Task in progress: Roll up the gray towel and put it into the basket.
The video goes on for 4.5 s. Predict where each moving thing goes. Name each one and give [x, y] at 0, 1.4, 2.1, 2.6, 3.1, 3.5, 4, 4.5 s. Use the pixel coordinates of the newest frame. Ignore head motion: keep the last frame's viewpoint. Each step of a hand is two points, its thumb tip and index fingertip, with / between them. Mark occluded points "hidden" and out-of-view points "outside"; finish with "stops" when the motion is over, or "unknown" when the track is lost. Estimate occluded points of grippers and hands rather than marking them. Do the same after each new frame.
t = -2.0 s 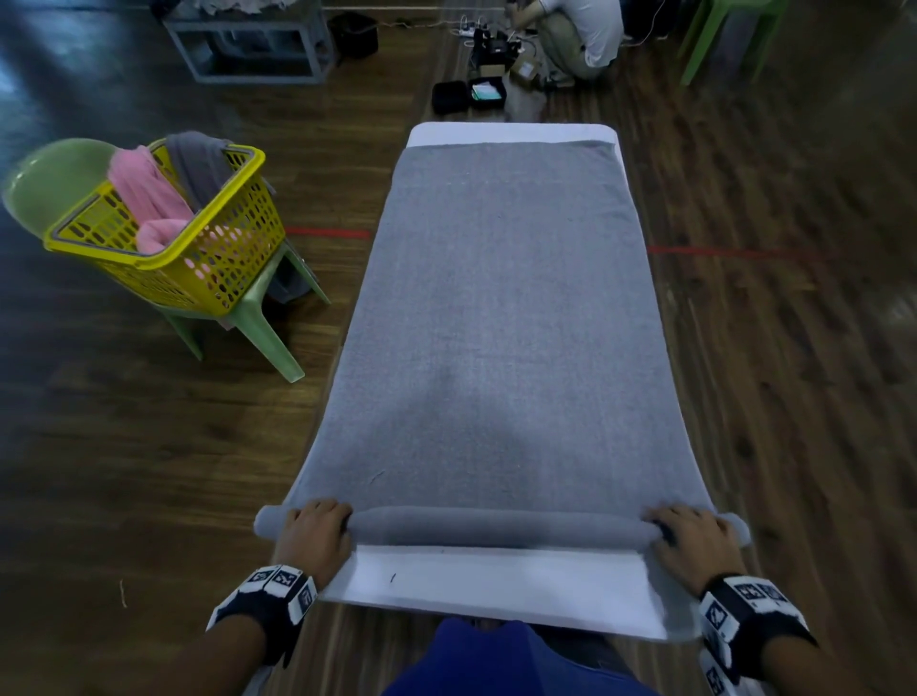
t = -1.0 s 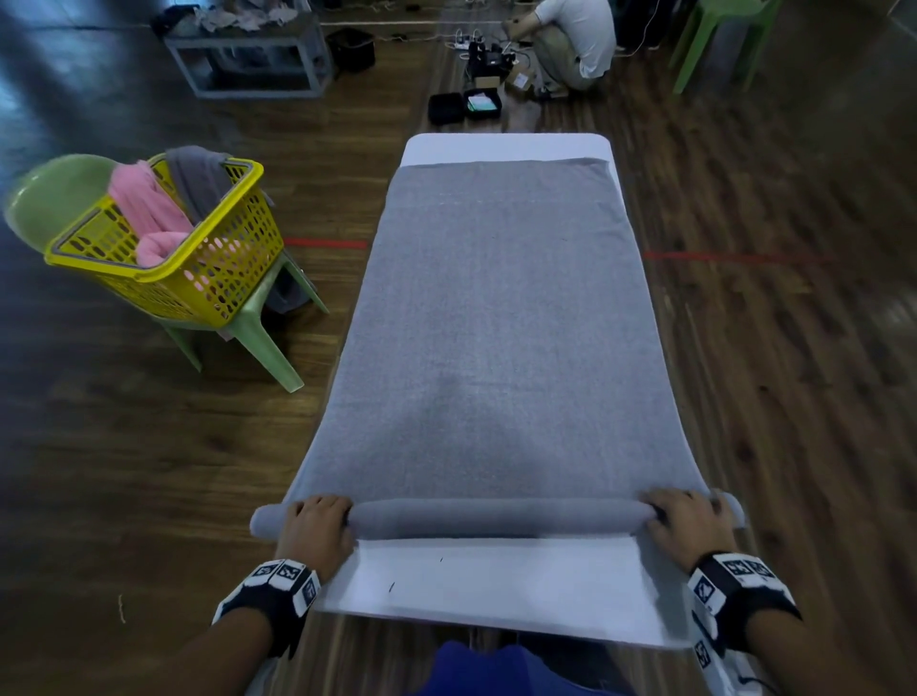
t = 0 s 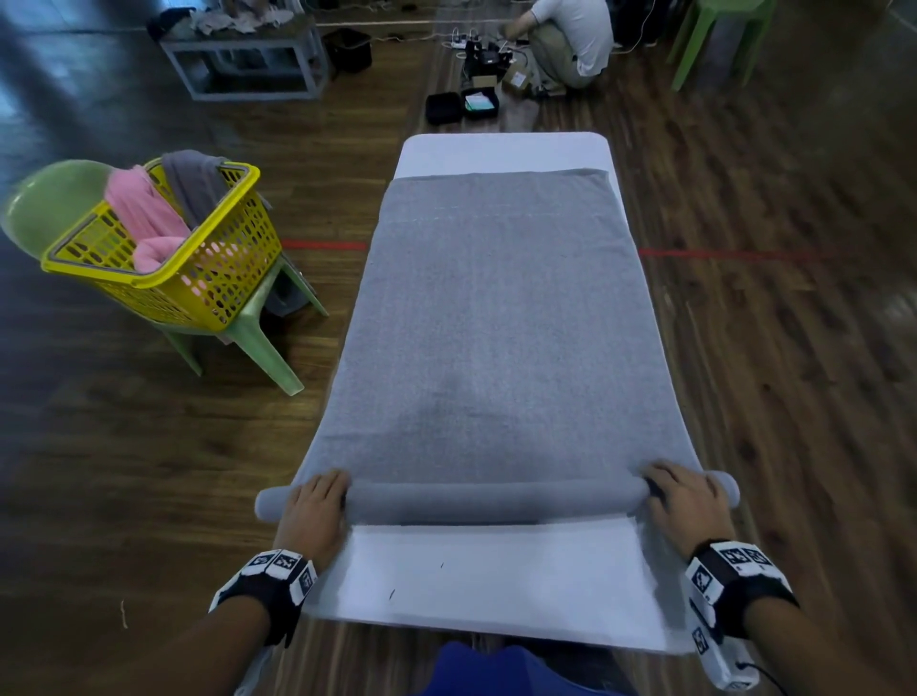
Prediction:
gray towel: [496, 376] [494, 383] [495, 383] [499, 380] [513, 386] [507, 438] [499, 469] [513, 470]
left hand: [346, 509]/[350, 485] [357, 493]/[357, 477] [357, 512]/[360, 501] [359, 497]/[357, 486] [401, 507]/[409, 490] [359, 564]/[372, 535] [337, 601]/[344, 586] [354, 617]/[356, 564]
right hand: [646, 497]/[638, 478] [640, 476]/[634, 450] [633, 492]/[622, 466] [620, 476]/[613, 447] [676, 483]/[664, 458] [666, 586]/[654, 551] [653, 601]/[636, 571] [657, 624]/[653, 570]

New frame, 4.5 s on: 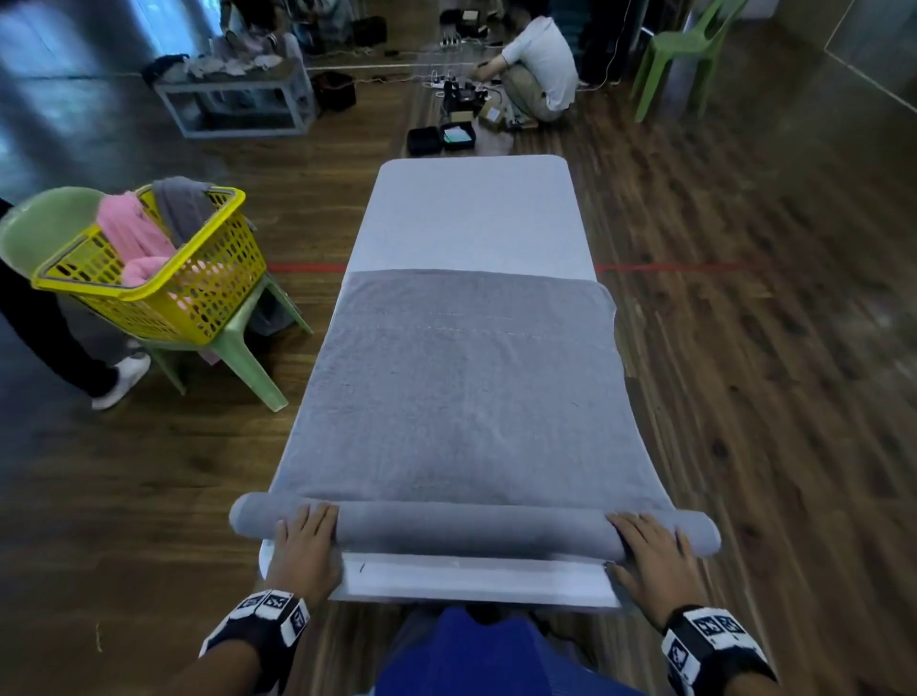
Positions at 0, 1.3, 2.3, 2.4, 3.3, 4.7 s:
gray towel: [476, 448] [463, 453] [466, 459] [466, 460] [467, 462] [467, 394]
left hand: [326, 591]/[329, 542] [310, 564]/[325, 533] [317, 571]/[333, 522] [319, 529]/[337, 502] [326, 508]/[335, 485] [357, 391]/[353, 388]
right hand: [610, 583]/[607, 535] [599, 540]/[587, 505] [589, 568]/[579, 523] [588, 535]/[583, 503] [583, 511]/[578, 474] [567, 395]/[570, 377]

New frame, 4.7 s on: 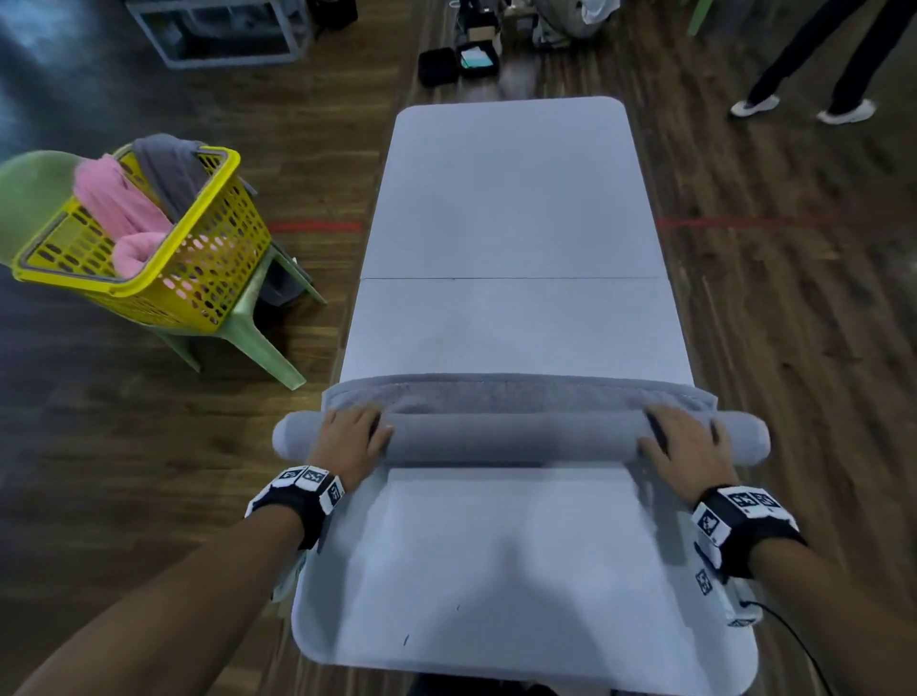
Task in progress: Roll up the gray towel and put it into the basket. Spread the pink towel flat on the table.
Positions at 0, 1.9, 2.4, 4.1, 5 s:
gray towel: [519, 433] hidden hidden hidden [124, 266]
pink towel: [115, 198] [115, 198] [115, 198] [115, 198] [97, 191]

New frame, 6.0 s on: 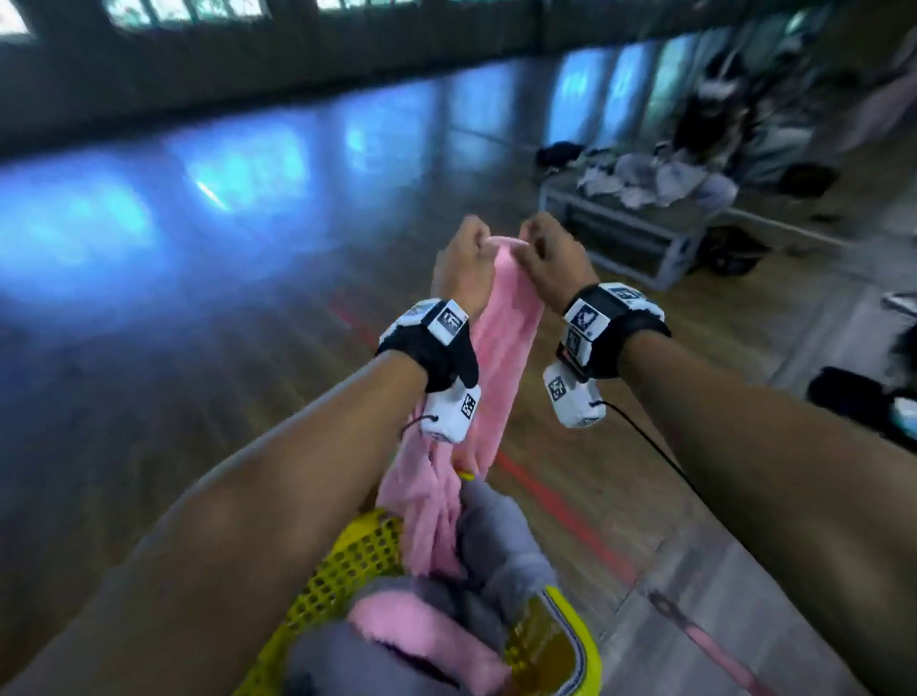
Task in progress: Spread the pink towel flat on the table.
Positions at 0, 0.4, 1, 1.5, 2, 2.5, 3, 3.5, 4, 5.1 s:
pink towel: [473, 409] [636, 488] outside outside outside outside outside outside outside outside
left hand: [492, 241]/[490, 245] outside outside unknown
right hand: [521, 242]/[523, 240] outside outside unknown

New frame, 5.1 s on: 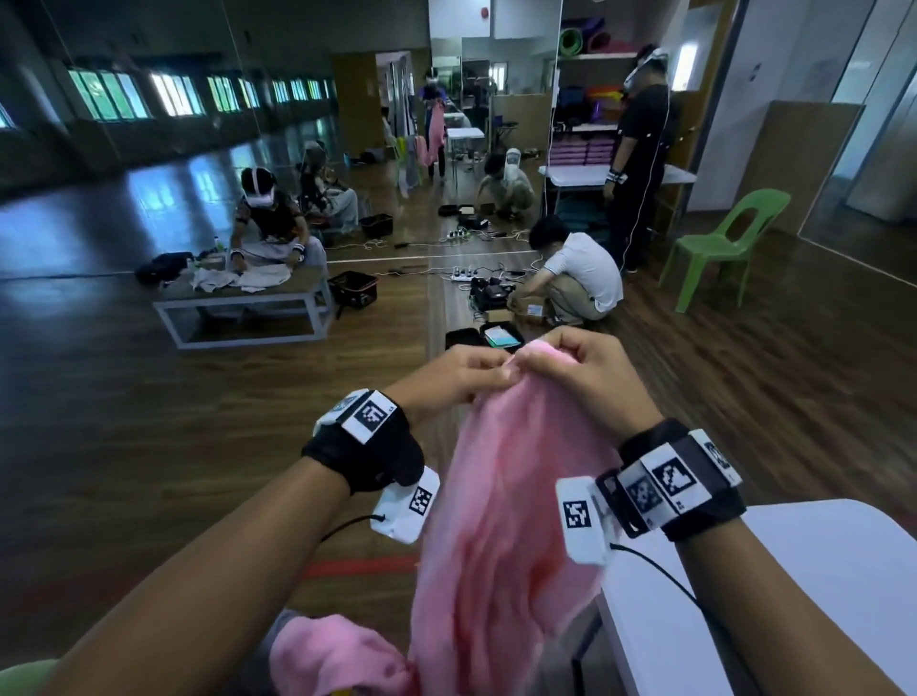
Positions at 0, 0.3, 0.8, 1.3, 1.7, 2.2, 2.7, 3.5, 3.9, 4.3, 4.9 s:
pink towel: [502, 545] [497, 550] [484, 550] [475, 543] [489, 546] [499, 527] [535, 513] [542, 392] [653, 391] [752, 523] outside
left hand: [518, 375]/[519, 384] [516, 377]/[525, 377] [512, 361]/[524, 374] [466, 302]/[476, 315] [481, 346]/[482, 370] [499, 352]/[502, 353] [525, 354]/[524, 363] [558, 278]/[554, 273] [633, 302]/[640, 294] [763, 562]/[753, 576] outside
right hand: [523, 356]/[528, 368] [530, 360]/[535, 352] [527, 339]/[518, 338] [503, 400]/[494, 414] [515, 404]/[511, 414] [542, 418]/[538, 436] [569, 398]/[569, 418] [646, 339]/[647, 348] [807, 298]/[794, 294] outside outside

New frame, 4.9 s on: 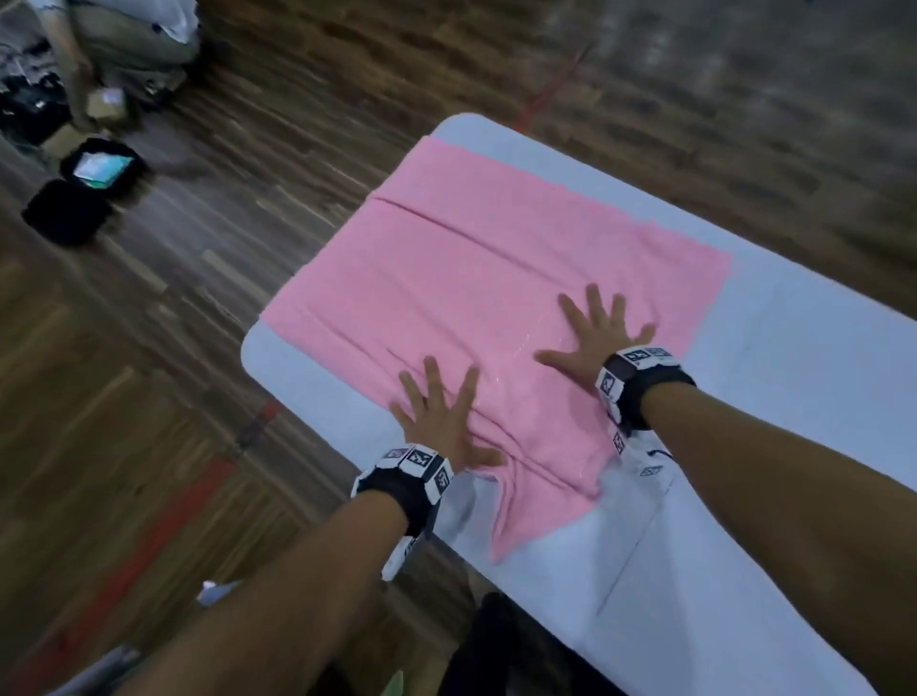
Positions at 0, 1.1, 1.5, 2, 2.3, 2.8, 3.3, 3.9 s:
pink towel: [494, 294] [916, 556] [892, 561] outside [856, 602] [760, 583] [766, 610] [652, 530]
left hand: [506, 461]/[473, 365] outside outside outside outside outside [530, 668]/[533, 662] [389, 536]/[396, 532]
right hand: [538, 359]/[563, 301] outside outside outside outside outside outside [514, 670]/[515, 652]

